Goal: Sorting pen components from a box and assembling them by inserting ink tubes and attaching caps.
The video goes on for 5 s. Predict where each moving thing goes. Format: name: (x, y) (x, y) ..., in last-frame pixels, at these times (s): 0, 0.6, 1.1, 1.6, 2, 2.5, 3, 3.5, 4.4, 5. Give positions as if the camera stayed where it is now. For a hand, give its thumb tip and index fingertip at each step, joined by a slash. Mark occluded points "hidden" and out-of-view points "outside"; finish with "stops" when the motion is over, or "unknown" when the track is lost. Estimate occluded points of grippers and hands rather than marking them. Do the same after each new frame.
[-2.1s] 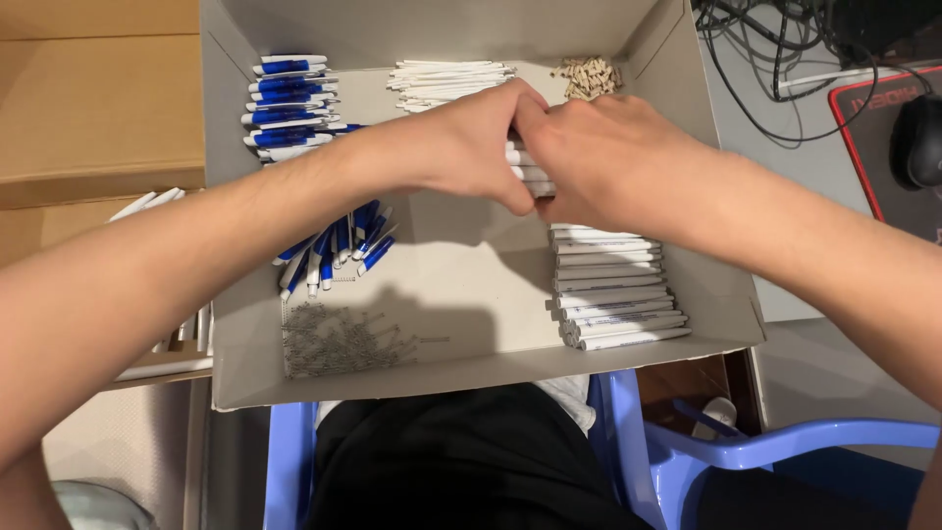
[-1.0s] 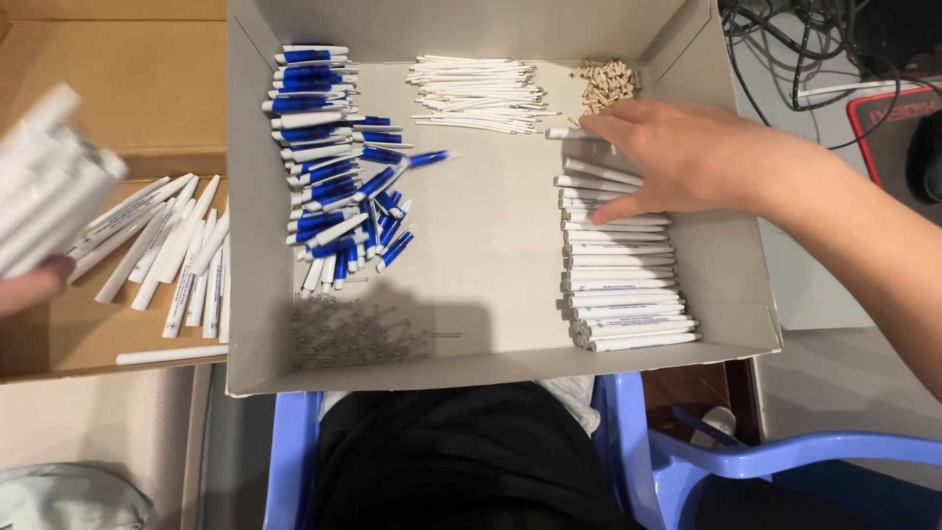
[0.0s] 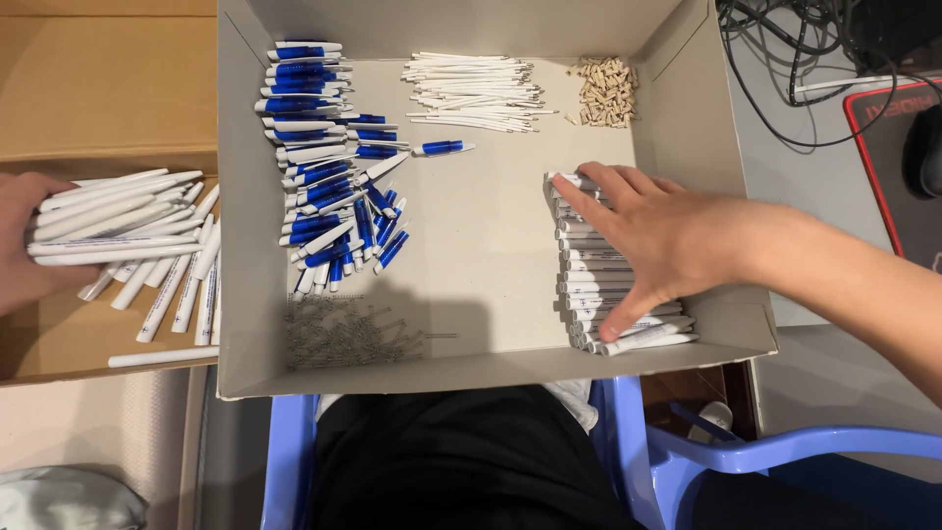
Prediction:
bundle of white pen barrels: (115, 218) (124, 226) (127, 235) (131, 246) stops
bundle of white pen barrels: (606, 268) (601, 267) (598, 263) (596, 260) (594, 263) (588, 258) (586, 245) (578, 245) (613, 175) (691, 109)
left hand: (98, 273)/(77, 198) (104, 291)/(93, 179) unknown
right hand: (605, 346)/(557, 178) (614, 347)/(548, 192) (616, 358)/(546, 189) (614, 324)/(548, 186) (624, 350)/(550, 193) (620, 344)/(536, 207) (608, 320)/(532, 197) (602, 288)/(537, 208) (620, 231)/(582, 156) (641, 145)/(644, 54)

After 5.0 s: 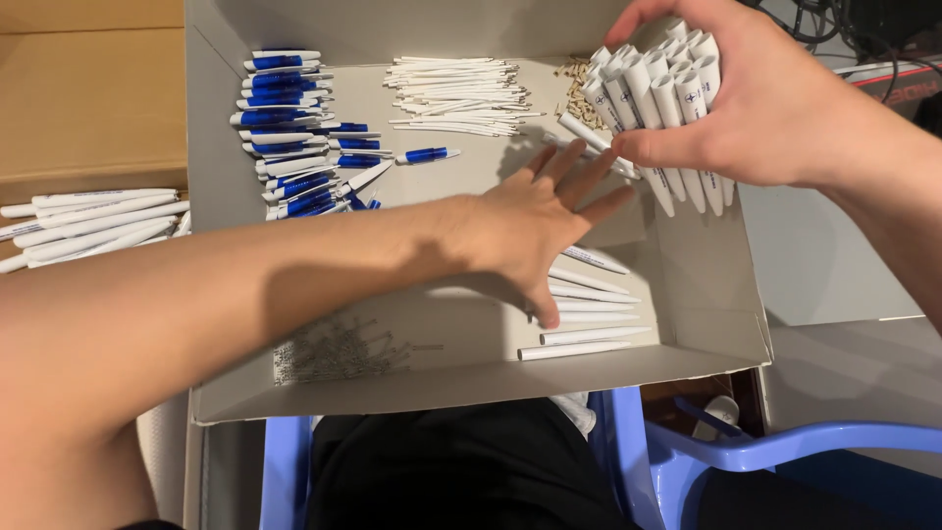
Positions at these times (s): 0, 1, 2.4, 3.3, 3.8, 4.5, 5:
bundle of white pen barrels: (665, 110) (678, 90) hidden (29, 247) (68, 185) stops
small handful of white pen barrels: (589, 299) (595, 300) (62, 267) (117, 337) (117, 337) hidden hidden
blue and white pen cap: (425, 155) (425, 155) (425, 155) (425, 155) (425, 155) (434, 173) (440, 185)
left hand: (553, 334)/(635, 188) (551, 324)/(594, 255) (72, 302)/(43, 237) (109, 353)/(113, 284) (200, 188)/(169, 186) (432, 127)/(435, 136) (448, 156)/(447, 181)
right hand: (620, 147)/(618, 53) (624, 122)/(628, 13) unknown

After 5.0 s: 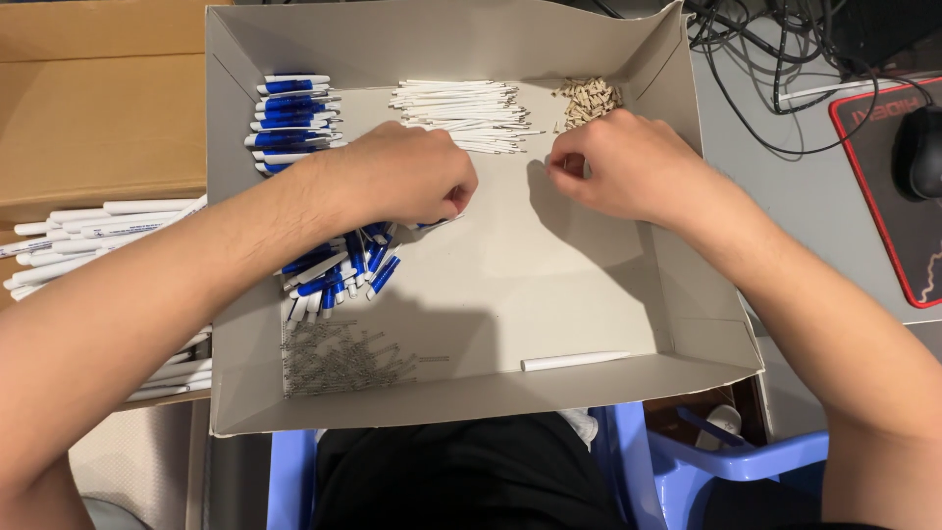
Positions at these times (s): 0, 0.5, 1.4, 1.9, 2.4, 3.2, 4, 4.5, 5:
blue and white pen cap: (437, 221) (447, 214) (473, 208) (470, 322) (480, 307) (481, 323) (480, 331) stops
small beige plastic pen part: hidden hidden (582, 134) (540, 299) (507, 302) (502, 320) hidden hidden hidden
left hand: (445, 192)/(444, 216) (432, 231)/(431, 210) (478, 221)/(478, 208) (458, 344)/(476, 315) (466, 324)/(487, 296) (476, 334)/(496, 312) (478, 343)/(495, 336) stops
right hand: (562, 169)/(565, 183) (605, 142)/(574, 127) (593, 145)/(575, 135) (546, 305)/(529, 299) (521, 302)/(513, 304) (508, 316)/(513, 317) (506, 330)/(504, 333) (498, 338)/(496, 325) (496, 339)/(496, 322)

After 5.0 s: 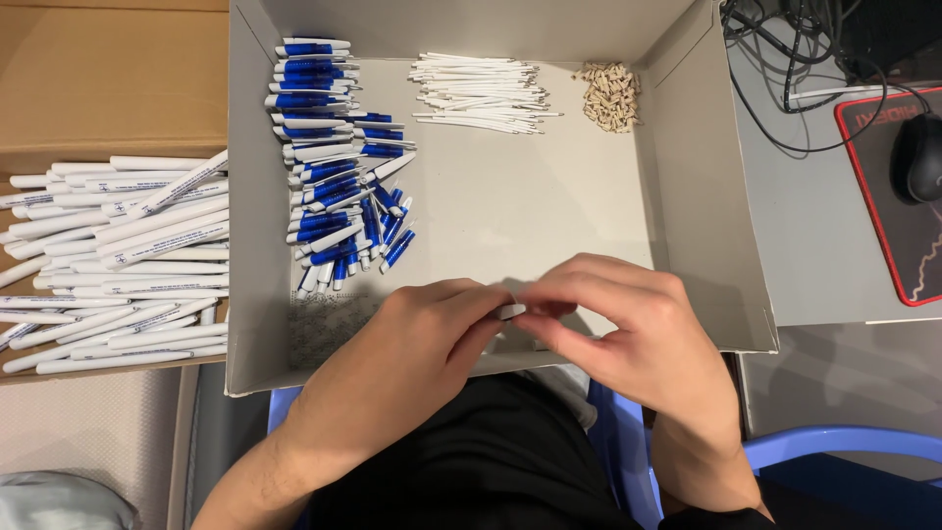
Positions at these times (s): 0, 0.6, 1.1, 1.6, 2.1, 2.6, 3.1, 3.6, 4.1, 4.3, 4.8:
blue and white pen cap: (508, 311) (499, 320) (498, 333) (501, 335) (498, 327) (497, 333) (445, 284) (379, 274) stops
thin white ink tube: hidden hidden hidden (471, 153) (465, 159) (472, 131) (421, 237) (350, 236) (352, 248) stops
thin white ink tube: hidden hidden hidden (459, 161) (458, 165) (493, 139) stops
left hand: (503, 321)/(517, 318) (500, 332)/(516, 318) (493, 341)/(500, 347) (495, 342)/(494, 337) (494, 338)/(496, 338) (488, 343)/(496, 346) (445, 298)/(442, 274) (381, 285)/(378, 259) (384, 284)/(384, 258) (384, 284)/(381, 259) (386, 284)/(380, 266)
right hand: (518, 320)/(520, 302) (535, 337)/(532, 313) (536, 158)/(523, 146) (516, 137)/(530, 140) (509, 142)/(516, 142) (526, 134)/(527, 130) (457, 213)/(446, 217) (433, 291)/(423, 306) (427, 317)/(416, 327) (423, 325)/(432, 331) (389, 340)/(403, 340)

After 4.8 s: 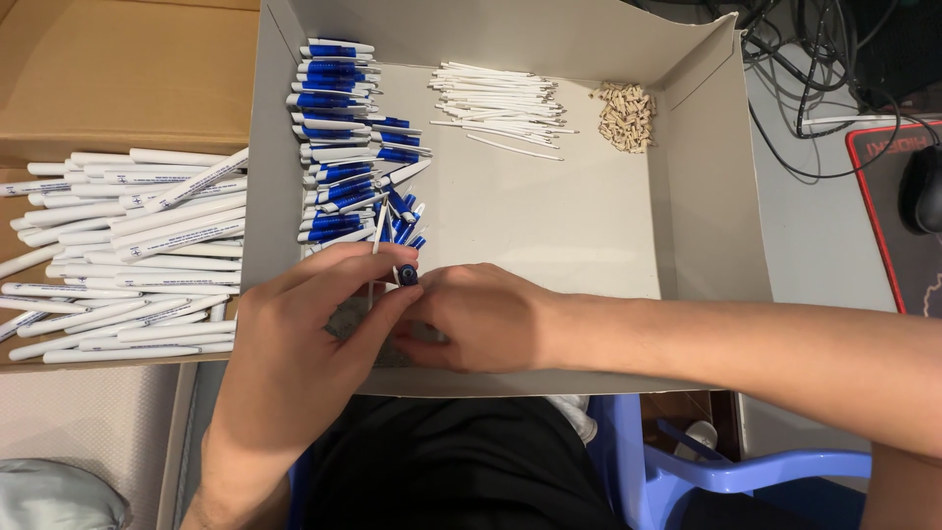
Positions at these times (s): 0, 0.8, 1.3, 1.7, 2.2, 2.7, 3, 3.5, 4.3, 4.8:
blue and white pen cap: (405, 275) (521, 338) (526, 334) (528, 347) (527, 348) (528, 350) (530, 358) (532, 371) (531, 378) (532, 385)
thin white ink tube: (377, 247) (521, 287) (528, 295) (532, 307) (533, 307) (535, 308) (535, 311) (538, 324) (535, 334) (537, 338)
small metal spring: hidden (614, 283) (588, 278) (576, 290) (574, 291) (572, 296) (569, 295) (571, 309) (559, 322) hidden
left hand: (407, 287)/(402, 269) (507, 340)/(529, 312) (495, 343)/(531, 325) (483, 351)/(531, 328) (476, 353)/(526, 327) (479, 355)/(527, 330) (480, 360)/(528, 333) (476, 370)/(532, 354) (502, 385)/(526, 372) (497, 386)/(525, 382)
right hand: (401, 342)/(414, 343) (642, 290)/(647, 281) (599, 276)/(597, 273) (596, 286)/(584, 289) (591, 293)/(581, 295) (586, 296)/(575, 296) (585, 298)/(570, 295) (585, 304)/(570, 300) (567, 318)/(561, 321) (564, 318)/(564, 328)

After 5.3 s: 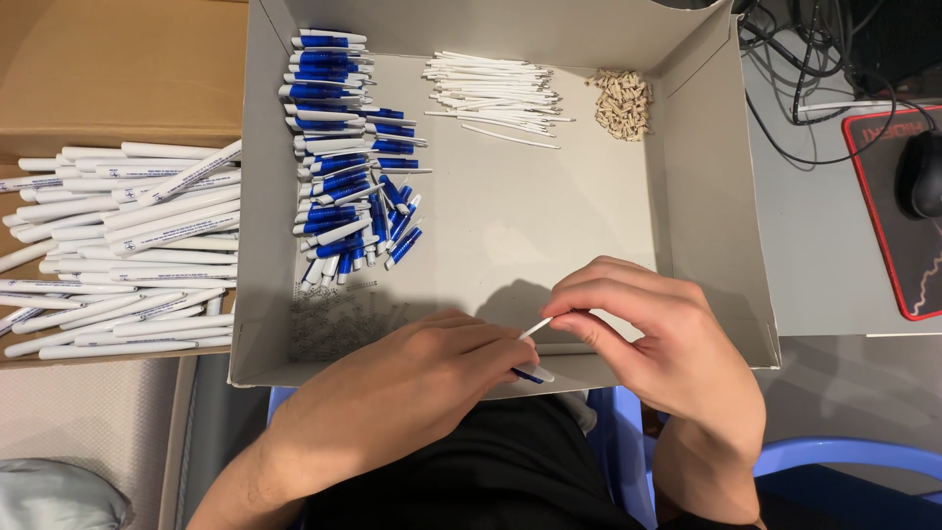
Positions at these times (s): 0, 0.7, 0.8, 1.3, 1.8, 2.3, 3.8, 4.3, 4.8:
blue and white pen cap: (531, 374) (528, 378) (528, 378) (527, 380) (530, 370) (528, 355) (512, 309) (509, 315) (508, 319)
thin white ink tube: (536, 327) (538, 328) (539, 329) (531, 340) (552, 326) (563, 312) (594, 301) (578, 326) (564, 329)
small metal spring: hidden (562, 313) (561, 318) (575, 318) (590, 319) (608, 303) (652, 295) (631, 331) (613, 336)
left hand: (497, 377)/(517, 378) (483, 382)/(522, 377) (485, 385)/(522, 380) (500, 391)/(537, 377) (521, 377)/(535, 356) (504, 361)/(534, 348) (496, 320)/(508, 298) (504, 329)/(519, 306) (507, 328)/(526, 311)
right hand: (559, 316)/(550, 323) (567, 317)/(554, 315) (565, 317)/(557, 321) (551, 345)/(537, 338) (564, 327)/(559, 325) (576, 316)/(573, 306) (611, 297)/(616, 299) (589, 324)/(573, 321) (552, 334)/(572, 329)

